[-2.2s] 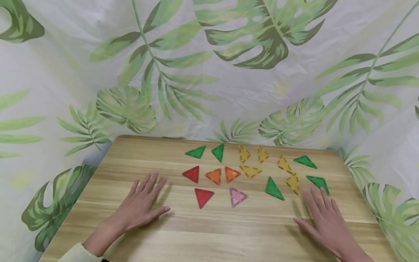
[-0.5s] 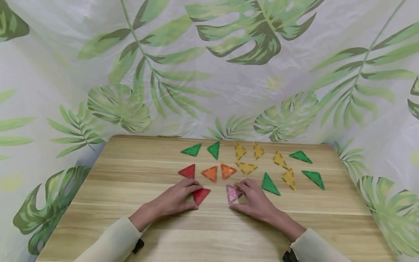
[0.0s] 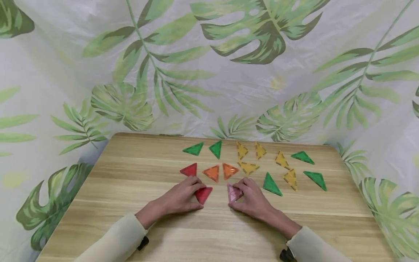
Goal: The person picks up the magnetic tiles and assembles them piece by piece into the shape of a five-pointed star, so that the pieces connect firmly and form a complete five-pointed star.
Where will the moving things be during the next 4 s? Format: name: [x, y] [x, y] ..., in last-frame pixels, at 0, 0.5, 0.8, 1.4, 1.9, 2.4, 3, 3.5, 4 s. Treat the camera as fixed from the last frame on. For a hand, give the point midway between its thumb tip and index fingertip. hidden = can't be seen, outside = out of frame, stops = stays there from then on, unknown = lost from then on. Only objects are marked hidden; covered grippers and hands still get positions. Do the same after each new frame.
red triangle tile: [203, 194] [207, 197] stops
pink triangle tile: [234, 194] [225, 199] [222, 200] [220, 200] [221, 201] [222, 201] [220, 203] stops
orange triangle tile: [229, 170] [229, 170] [229, 170] [229, 170] [229, 171] [229, 170] [232, 177] [234, 194] [231, 200]
left hand: [197, 195] [201, 199] [201, 200] [202, 200] [208, 202] stops
right hand: [223, 195] [216, 201] [213, 200] [213, 195] [221, 172] [220, 172] [223, 178] [227, 195] [223, 201]

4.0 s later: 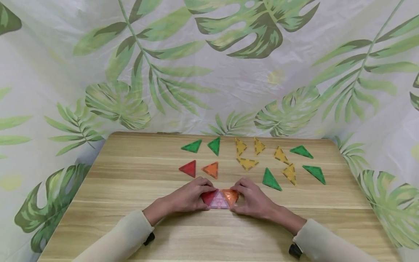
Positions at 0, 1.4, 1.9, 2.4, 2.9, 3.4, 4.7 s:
orange triangle tile: [212, 170] [211, 170] [212, 171] [226, 179] [230, 184] stops
left hand: [205, 198] [204, 199] [203, 199] [203, 199] [204, 199] [203, 199] [189, 168]
right hand: [223, 198] [208, 170] [208, 171] [222, 178] [226, 182] [220, 189] [219, 197]

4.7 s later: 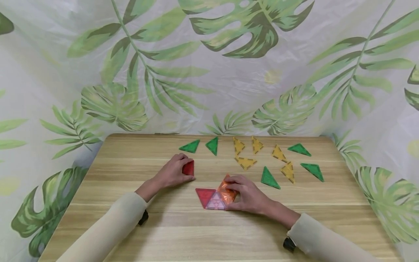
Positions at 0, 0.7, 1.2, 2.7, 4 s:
red triangle tile: [205, 196] [205, 196] [205, 196] [206, 198] [155, 197]
pink triangle tile: [215, 202] [215, 202] [215, 202] [216, 202] [165, 203]
orange triangle tile: [227, 196] [227, 196] [227, 196] [227, 197] [177, 198]
orange triangle tile: [226, 185] [226, 185] [226, 185] [227, 185] [178, 185]
red triangle tile: [189, 169] [197, 176] [204, 181] [206, 185] [157, 185]
left hand: [187, 169] [193, 179] [196, 184] [199, 184] [151, 190]
right hand: [218, 197] [218, 197] [218, 197] [220, 193] [174, 194]

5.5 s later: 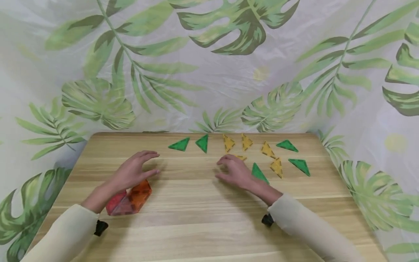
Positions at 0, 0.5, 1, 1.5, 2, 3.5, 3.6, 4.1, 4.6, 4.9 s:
green triangle tile: [181, 145] [181, 145] [181, 145] [181, 145] [181, 148] [191, 177] stops
yellow triangle tile: [240, 159] [240, 159] [235, 160] [234, 160] [232, 162] [220, 179] [219, 179] [214, 179] [207, 179] [202, 179]
left hand: [153, 163] [168, 151] [173, 147] [175, 145] [175, 150] [182, 174] stops
right hand: [209, 169] [230, 159] [229, 161] [226, 162] [225, 163] [216, 177] [214, 177] [208, 176] [201, 176] [194, 177]

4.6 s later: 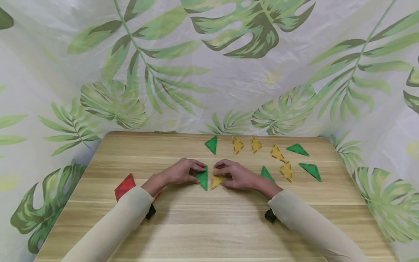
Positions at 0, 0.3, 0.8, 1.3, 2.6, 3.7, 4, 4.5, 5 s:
green triangle tile: [202, 178] [202, 178] [193, 178] [186, 180] [181, 180] stops
yellow triangle tile: [216, 180] [211, 179] [199, 179] [193, 179] stops
green triangle tile: [211, 144] [211, 144] [211, 144] [211, 144] [212, 145] [212, 146] [211, 152] [215, 165] [214, 169]
green triangle tile: [266, 174] [266, 174] [266, 174] [266, 174] [266, 177] [263, 177] stops
left hand: [196, 175] [194, 175] [182, 176] [178, 173] [204, 146] [208, 148] [208, 155] [211, 167] [211, 171]
right hand: [209, 177] [203, 178] [193, 179] [191, 178] [255, 176] [250, 177] [250, 180] [251, 181] [255, 181]

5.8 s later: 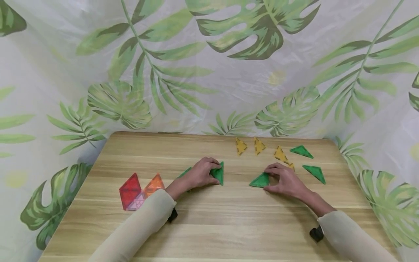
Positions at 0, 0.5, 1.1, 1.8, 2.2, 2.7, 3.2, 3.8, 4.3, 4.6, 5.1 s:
green triangle tile: [218, 173] [219, 179] [219, 182] stops
green triangle tile: [261, 180] [248, 182] [234, 184] [229, 185] stops
yellow triangle tile: [241, 146] [241, 146] [241, 146] [241, 146] [241, 146] [241, 146] [241, 148] [241, 149] [237, 151] [235, 152] [231, 157]
left hand: [213, 174] [212, 179] [213, 181] [212, 183] [212, 180] [225, 154] [230, 150] [232, 153] [228, 156] [225, 156] [220, 157]
right hand: [255, 180] [242, 179] [227, 180] [223, 181] [227, 178] [248, 158] [253, 151] [249, 150] stops

